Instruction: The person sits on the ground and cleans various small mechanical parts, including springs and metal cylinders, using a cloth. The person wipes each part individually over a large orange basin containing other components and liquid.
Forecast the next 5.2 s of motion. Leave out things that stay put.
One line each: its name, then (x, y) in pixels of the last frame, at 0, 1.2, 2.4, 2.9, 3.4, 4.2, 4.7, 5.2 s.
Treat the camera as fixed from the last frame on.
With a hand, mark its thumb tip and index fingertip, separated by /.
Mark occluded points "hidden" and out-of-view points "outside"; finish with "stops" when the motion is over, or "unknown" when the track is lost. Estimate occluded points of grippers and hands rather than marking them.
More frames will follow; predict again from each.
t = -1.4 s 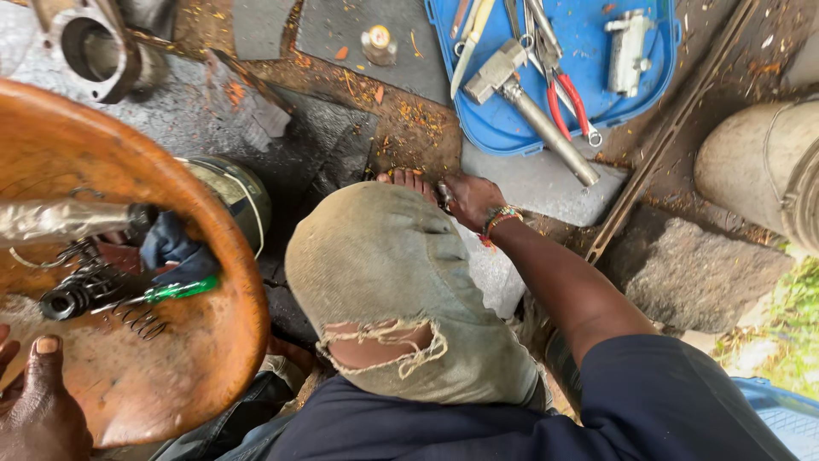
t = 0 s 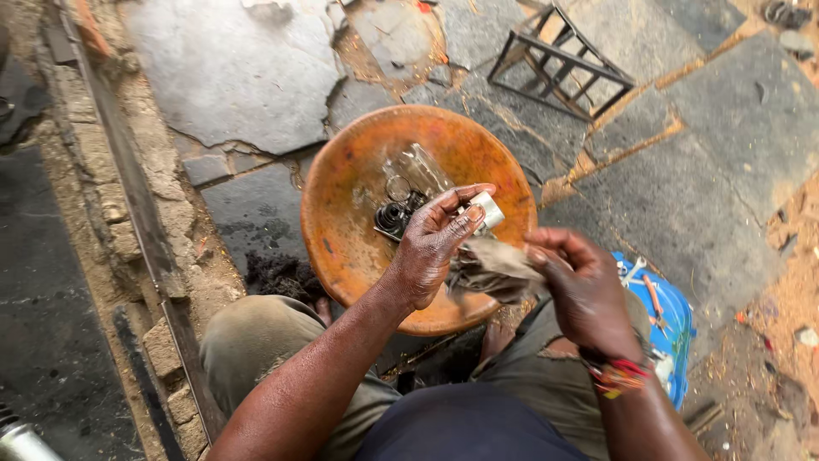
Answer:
dirty beige rag: (493, 270) (489, 240) (463, 192) (466, 205) (457, 212) (471, 216) (465, 237) (470, 224)
small silver piston: (482, 213) (440, 185) hidden (446, 213) (443, 215) (450, 216) (451, 219) (443, 211)
left hand: (477, 211)/(490, 190) (453, 191)/(454, 164) (447, 196)/(459, 183) (424, 184)/(463, 186) (434, 190)/(448, 203) (425, 181)/(451, 184) (428, 186)/(458, 186) (414, 178)/(447, 193)
right hand: (531, 253)/(528, 236) (539, 232)/(523, 215) (466, 210)/(469, 201) (469, 210)/(478, 188) (441, 188)/(450, 185) (492, 204)/(489, 193) (480, 204)/(473, 196) (485, 222)/(488, 193)

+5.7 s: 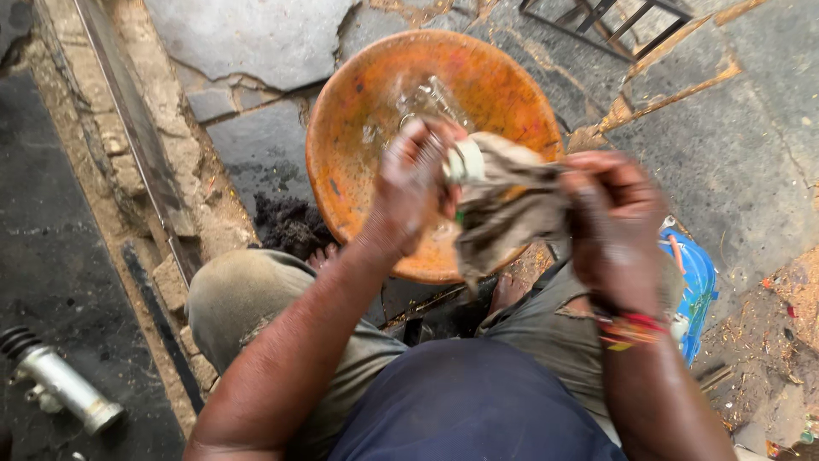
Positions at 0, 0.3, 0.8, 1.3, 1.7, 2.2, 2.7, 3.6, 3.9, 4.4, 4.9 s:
dirty beige rag: (507, 202) (544, 251) (424, 303) (423, 308) hidden hidden hidden hidden hidden hidden hidden
small silver piston: (462, 161) (420, 124) (396, 115) (400, 128) (380, 133) hidden hidden hidden hidden (416, 185) (422, 167)
dark blue cloth: hidden (481, 190) (481, 190) (481, 190) (475, 187) (491, 162) (485, 171) (462, 167) (453, 168) stops
left hand: (444, 136)/(454, 142) (409, 107)/(412, 99) (417, 115)/(410, 98) (411, 107)/(412, 108) (409, 117)/(398, 132) (394, 145)/(408, 144) (395, 142)/(396, 147) (422, 182)/(416, 187) (432, 238)/(437, 238) (414, 163)/(424, 169) (430, 176)/(424, 157)
right hand: (569, 179)/(576, 171) (558, 257)/(560, 239) (435, 317)/(430, 305) (439, 312)/(426, 296) (474, 185)/(470, 172) (475, 181)/(476, 165) (476, 191)/(476, 194) (461, 194)/(457, 175) (468, 186)/(456, 180) (461, 192)/(449, 181) (461, 181)/(450, 173)

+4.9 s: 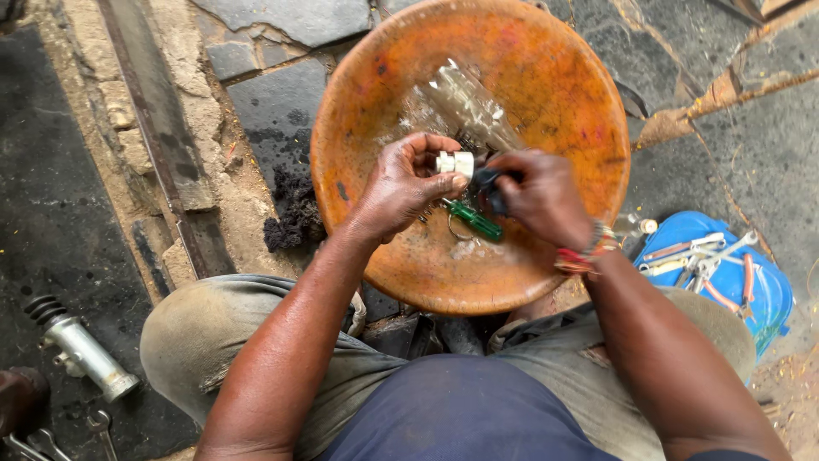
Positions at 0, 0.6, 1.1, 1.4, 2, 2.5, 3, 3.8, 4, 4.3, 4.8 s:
small silver piston: (454, 165) (464, 174) (492, 179) (485, 164) (490, 169) (494, 174) (478, 178) (484, 174) (492, 166) (482, 160) (473, 165)
dark blue cloth: (489, 187) (485, 169) (512, 154) (507, 169) (507, 171) (507, 173) (509, 172) (502, 178) (513, 165) (522, 155) (525, 157)
left hand: (462, 180)/(459, 150) (477, 183)/(459, 143) (491, 195)/(489, 156) (484, 182)/(479, 152) (477, 155)/(466, 161) (505, 190)/(490, 156) (472, 153)/(478, 175) (478, 191)/(476, 158) (471, 186)/(483, 147) (465, 181)/(472, 140) (479, 188)/(487, 146)
right hand: (501, 181)/(489, 170) (496, 159)/(484, 145) (529, 130)/(507, 141) (504, 153)/(498, 135) (490, 153)/(477, 174) (512, 143)/(482, 159) (497, 154)/(495, 166) (498, 144)/(484, 168) (519, 133)/(496, 153) (539, 123)/(510, 135) (540, 121)/(519, 130)

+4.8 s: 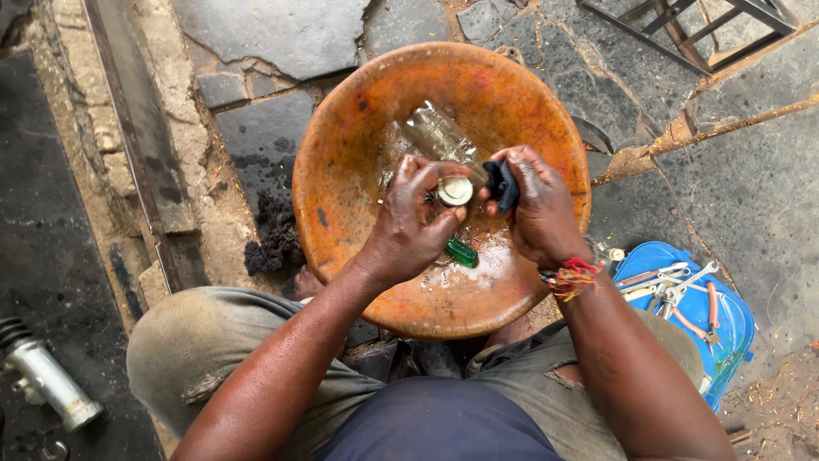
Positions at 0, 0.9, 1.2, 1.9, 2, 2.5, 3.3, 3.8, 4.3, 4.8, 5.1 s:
small silver piston: (454, 191) (459, 180) (459, 186) (444, 196) (444, 200) (454, 181) (467, 174) (503, 186) (473, 179) (474, 165) (444, 141)
dark blue cloth: (502, 184) (495, 198) (495, 193) (465, 218) (446, 211) (483, 215) (489, 231) (498, 212) (506, 194) (508, 201) (470, 206)
left hand: (460, 213)/(467, 174) (449, 189)/(460, 153) (457, 203)/(463, 154) (449, 212)/(448, 171) (443, 215)/(445, 175) (466, 204)/(454, 159) (493, 191)/(468, 153) (511, 212)/(505, 164) (478, 205)/(479, 161) (482, 188)/(466, 152) (446, 139)/(439, 117)
right hand: (515, 153)/(497, 160) (489, 178)/(481, 167) (480, 184)/(482, 174) (462, 202)/(459, 194) (457, 212)/(451, 205) (477, 190)/(478, 179) (495, 186)/(490, 176) (494, 181)/(479, 175) (497, 186)/(500, 179) (497, 189)/(510, 169) (470, 210)/(467, 190)

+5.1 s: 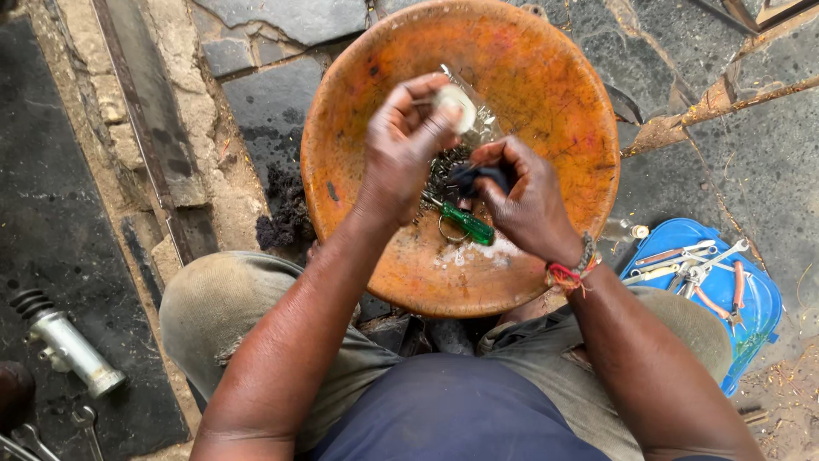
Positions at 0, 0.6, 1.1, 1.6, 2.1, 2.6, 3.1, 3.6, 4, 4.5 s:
small silver piston: (453, 110) (419, 110) (423, 124) hidden hidden hidden (424, 209) (434, 197) (412, 199) (431, 189)
dark blue cloth: (480, 181) (469, 198) (479, 192) (479, 190) (475, 191) (520, 149) (511, 165) (523, 162) (519, 161) (473, 176)
long metal coil spring: hidden hidden hidden hidden (427, 165) (437, 165) (463, 161) (466, 140) (458, 156) (413, 125)
left hand: (455, 108)/(448, 84) (410, 114)/(412, 83) (423, 122)/(422, 106) (415, 208)/(409, 204) (418, 187)/(410, 159) (442, 175)/(440, 145) (443, 154)/(450, 160) (449, 148)/(438, 123) (434, 130)/(432, 160) (440, 130)/(447, 130)
right hand: (480, 184)/(477, 163) (481, 186)/(464, 184) (496, 192)/(483, 185) (494, 192)/(490, 182) (484, 187)/(482, 176) (530, 135)/(519, 120) (492, 174)/(482, 172) (520, 145)/(491, 141) (501, 176)/(492, 164) (464, 198)/(468, 205)

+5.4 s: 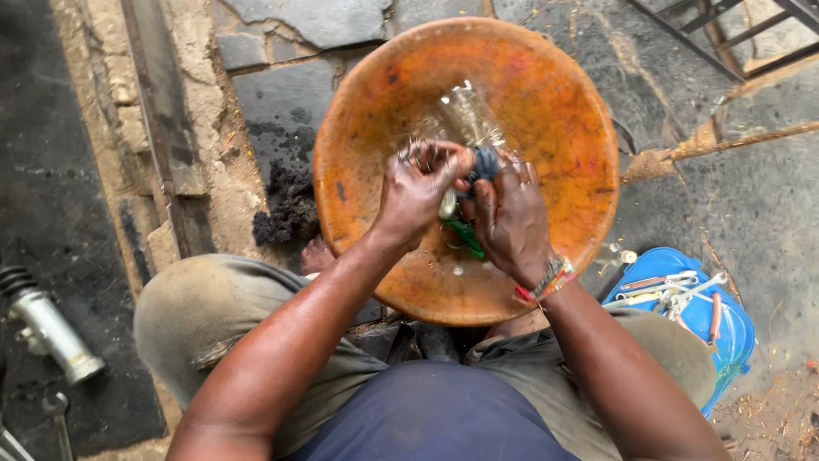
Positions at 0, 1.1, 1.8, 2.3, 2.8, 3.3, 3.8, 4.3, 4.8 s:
small silver piston: (447, 204) hidden hidden (425, 188) (433, 199) (435, 204) (446, 203) stops
dark blue cloth: (481, 166) (482, 222) (486, 177) (519, 169) (471, 193) (470, 198) (503, 200) (500, 184) (499, 200)
long metal coil spring: (435, 156) (457, 195) (447, 162) (433, 138) (425, 137) (416, 145) (435, 123) stops
left hand: (473, 163)/(470, 157) (475, 209)/(488, 185) (477, 176)/(456, 165) (439, 144)/(434, 123) (457, 149)/(448, 153) (462, 151)/(459, 152) (458, 154)/(468, 138) (461, 151)/(457, 145) (473, 153)/(469, 142)
right hand: (479, 179)/(485, 154) (466, 247)/(471, 226) (473, 197)/(478, 186) (542, 148)/(516, 146) (469, 216)/(469, 224) (465, 220)/(472, 223) (522, 183)/(490, 178) (485, 198)/(480, 188) (489, 200)/(482, 204)

